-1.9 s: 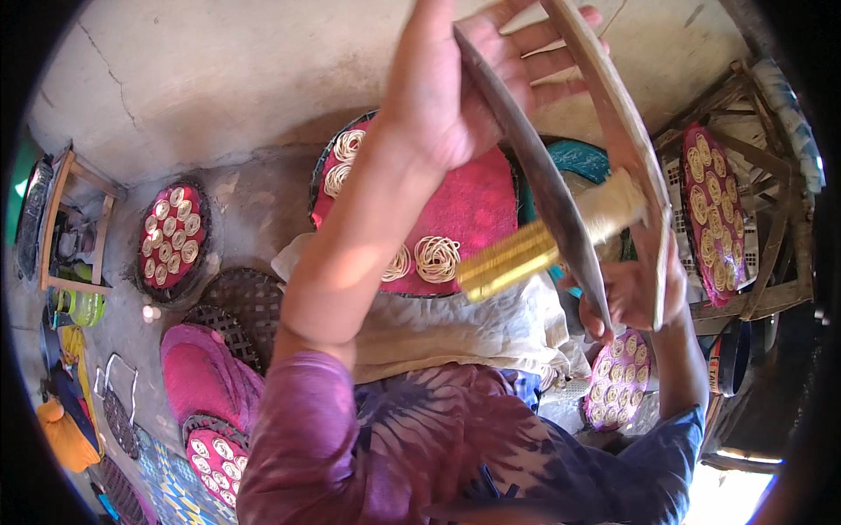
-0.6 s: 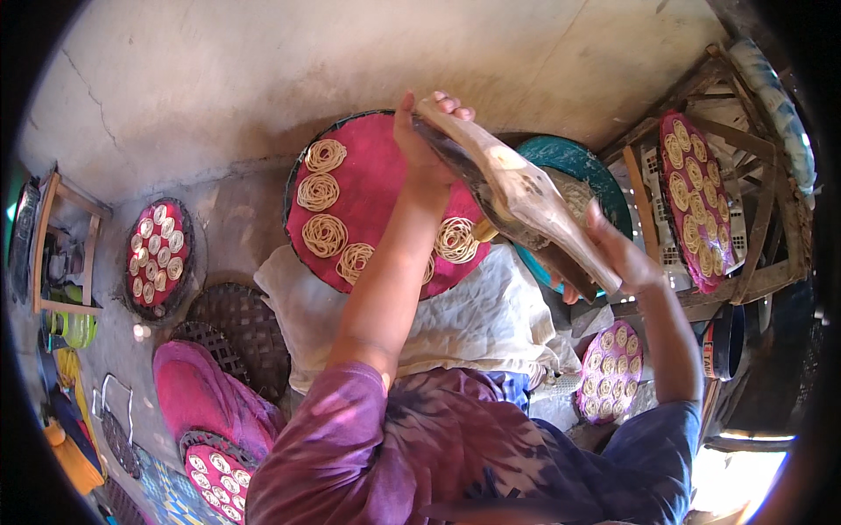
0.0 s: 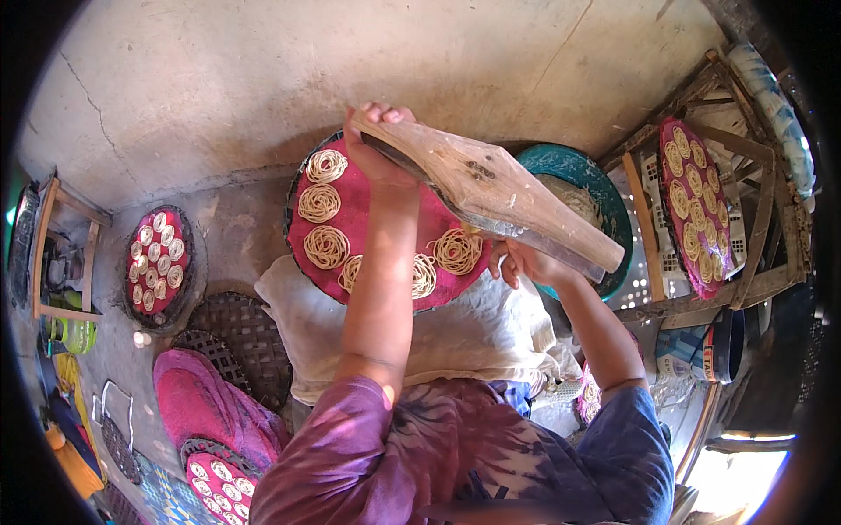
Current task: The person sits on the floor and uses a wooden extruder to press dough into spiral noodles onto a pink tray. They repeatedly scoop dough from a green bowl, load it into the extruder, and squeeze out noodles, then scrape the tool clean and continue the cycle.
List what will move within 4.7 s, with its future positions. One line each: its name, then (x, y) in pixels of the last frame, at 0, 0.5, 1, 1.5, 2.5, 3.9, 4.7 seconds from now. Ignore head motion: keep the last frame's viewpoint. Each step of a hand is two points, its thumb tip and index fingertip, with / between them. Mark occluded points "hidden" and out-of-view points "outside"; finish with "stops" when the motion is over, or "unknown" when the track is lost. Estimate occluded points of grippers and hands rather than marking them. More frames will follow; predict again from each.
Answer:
dark wooden extruder base with brass cylinder: (473, 220) (428, 197) (425, 184) (438, 207) (378, 187) (371, 168) (217, 342)
light wooden extruder plunger: (486, 181) (451, 163) (441, 152) (453, 178) (389, 155) (366, 139) (225, 314)
left hand: (350, 110)/(359, 114) (316, 93)/(358, 91) (300, 90)/(334, 86) (328, 109)/(346, 116) (271, 111)/(298, 108) (241, 141)/(254, 144) (126, 338)/(170, 313)
right hand: (511, 217)/(470, 236) (505, 177)/(490, 237) (492, 162)/(476, 189) (522, 163)/(482, 210) (429, 155)/(430, 203) (399, 175)/(382, 198) (460, 225)/(448, 218)

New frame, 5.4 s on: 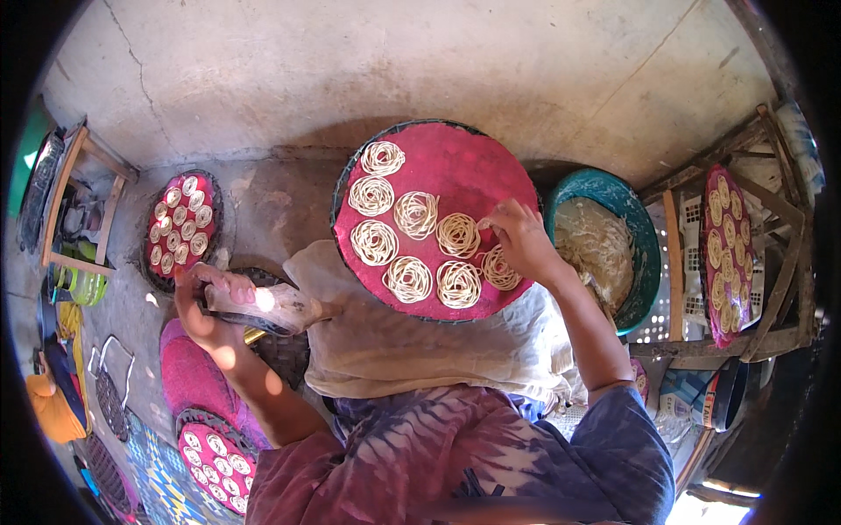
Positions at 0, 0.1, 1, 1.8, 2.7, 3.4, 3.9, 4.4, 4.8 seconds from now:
dark wooden extruder base with brass cylinder: (256, 324) (257, 324) (261, 317) (257, 317) (256, 320) (382, 314) (475, 279) (469, 286) (501, 293)
light wooden extruder plunger: (269, 302) (270, 303) (280, 302) (277, 299) (277, 302) (417, 290) (492, 252) (492, 256) (522, 267)
left hand: (171, 278)/(214, 287) (170, 278)/(214, 286) (188, 258)/(225, 267) (178, 272)/(222, 286) (176, 274)/(217, 290) (234, 154)/(300, 182) (357, 149)/(386, 176) (331, 140)/(364, 170) (390, 146)/(417, 180)
right hand: (499, 234)/(486, 225) (509, 227)/(494, 216) (486, 280)/(486, 264) (451, 216)/(453, 210) (458, 225)/(449, 213) (472, 300)/(437, 343) (535, 258)/(537, 315) (544, 264)/(562, 333) (565, 273)/(571, 331)

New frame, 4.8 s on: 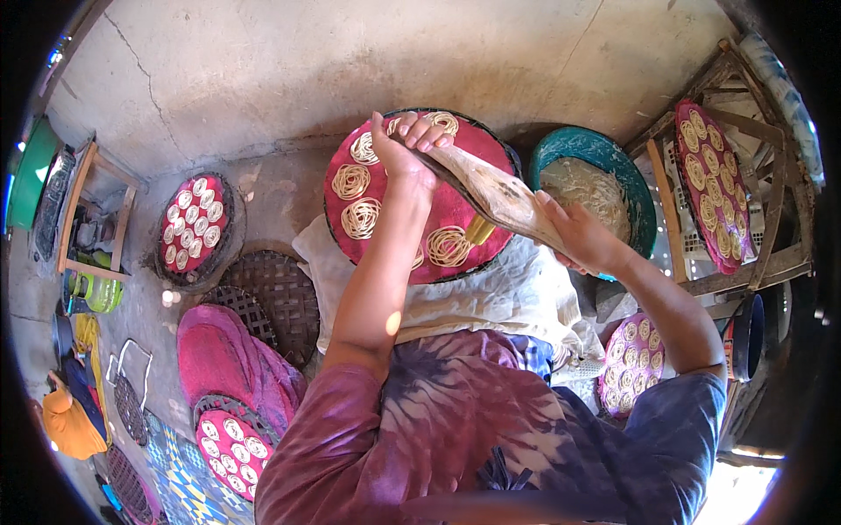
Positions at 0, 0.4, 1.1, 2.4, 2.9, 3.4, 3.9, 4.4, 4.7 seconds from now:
dark wooden extruder base with brass cylinder: (485, 219) (487, 220) (490, 213) (416, 280) (250, 270) (255, 279) (434, 300) (478, 243) (390, 168)
light wooden extruder plunger: (499, 193) (501, 193) (510, 193) (415, 241) (248, 236) (263, 238) (444, 281) (546, 191) (636, 186)
left hand: (374, 109)/(399, 132) (373, 108)/(403, 127) (394, 116)/(441, 122) (430, 257)/(428, 221) (278, 235)/(261, 222) (291, 243)/(283, 231) (487, 297)/(496, 264) (479, 272)/(478, 259) (432, 187)/(435, 156)
right hand: (540, 192)/(560, 253) (544, 194)/(548, 253) (551, 205)/(544, 254) (534, 209)/(496, 217) (482, 246)/(481, 238) (480, 231)/(475, 222) (501, 230)/(475, 208) (506, 215)/(503, 125) (730, 154)/(717, 136)

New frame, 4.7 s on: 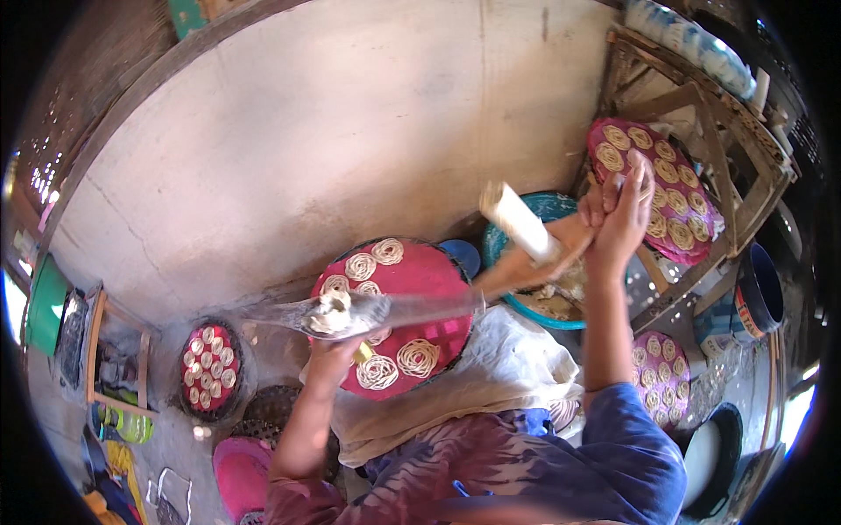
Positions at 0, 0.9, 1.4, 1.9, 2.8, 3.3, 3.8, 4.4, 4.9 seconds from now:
dark wooden extruder base with brass cylinder: (339, 315) (288, 245) (282, 269) (398, 280) (351, 267) (372, 271) (375, 280) (316, 260) (267, 258)
light wooden extruder plunger: (545, 253) (338, 249) (249, 248) (322, 268) (271, 327) (276, 307) (276, 318) (265, 341) (280, 314)
dough-covered wooden spatula: hidden (557, 295) (557, 301) (571, 315) (460, 283) (421, 285) (417, 287) (392, 319) (454, 267)
left hand: (374, 321)/(372, 295) (302, 239)/(283, 206) (292, 266)/(269, 234) (393, 286)/(380, 249) (363, 271)/(356, 255) (358, 261)/(350, 253) (368, 281)/(352, 270) (337, 265)/(326, 249) (276, 266)/(259, 256)
right hand: (627, 168)/(611, 156) (576, 307)/(575, 295) (575, 308)/(574, 308) (590, 319)/(583, 314) (525, 300)/(500, 267) (487, 307)/(460, 274) (473, 303)/(446, 273) (446, 344)/(428, 303) (512, 328)/(495, 289)

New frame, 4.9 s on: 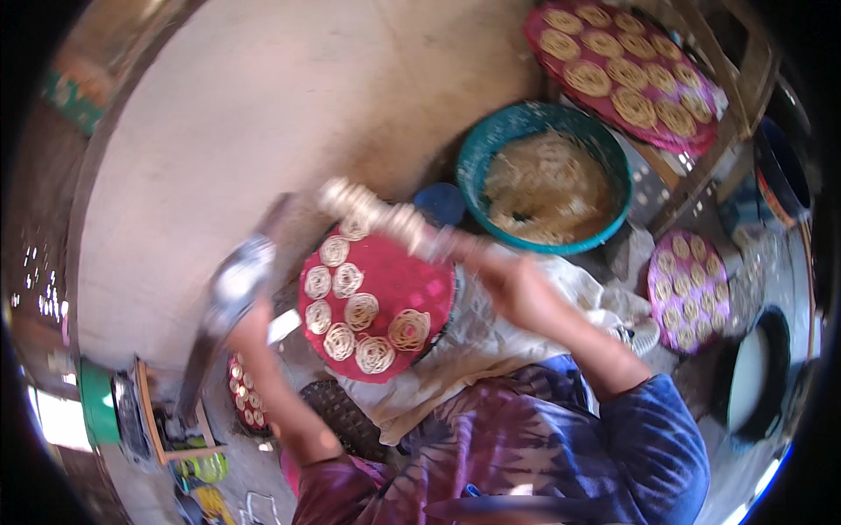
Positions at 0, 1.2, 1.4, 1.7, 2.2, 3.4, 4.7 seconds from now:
dark wooden extruder base with brass cylinder: (239, 282) (177, 472) (222, 385) (298, 340) (381, 361) (371, 271) (380, 266)
light wooden extruder plunger: (269, 328) (262, 435) (351, 380) (441, 286) (359, 329) (367, 237) (365, 238)
dough-covered wooden spatula: (407, 230) (563, 223) stops
left hand: (248, 286)/(233, 283) (175, 456)/(167, 439) (228, 388)/(228, 376) (325, 324)/(314, 307) (422, 373)/(421, 330) (269, 242)/(282, 230) (255, 266)/(260, 271)
right hand: (493, 280)/(457, 241) (485, 229)/(490, 203) (448, 287)/(411, 312) (462, 270)/(428, 307) (412, 383)/(367, 289) (393, 221)/(431, 260) (401, 242)/(395, 240)

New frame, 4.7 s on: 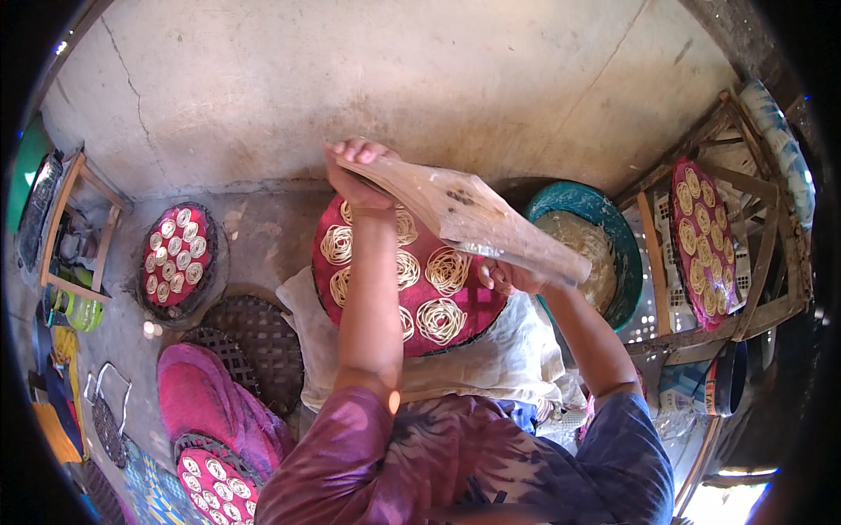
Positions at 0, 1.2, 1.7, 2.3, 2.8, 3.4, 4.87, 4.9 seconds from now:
dark wooden extruder base with brass cylinder: (460, 244) (312, 396) (317, 397) (321, 397) (322, 398) (317, 394) (463, 208) (467, 208)
light wooden extruder plunger: (467, 210) (339, 413) (343, 413) (348, 413) (347, 414) (348, 416) (476, 178) (480, 180)
left hand: (318, 142)/(329, 153) (171, 334)/(237, 403) (174, 338)/(249, 403) (186, 336)/(258, 404) (181, 338)/(256, 404) (155, 338)/(244, 414) (350, 116)/(376, 114) (356, 117)/(382, 116)
right hand: (492, 237)/(472, 227) (475, 249)/(469, 247) (471, 259)/(467, 254) (470, 275)/(451, 267) (464, 276)/(450, 268) (463, 283)/(453, 268) (514, 181)/(533, 245) (518, 181)/(536, 244)

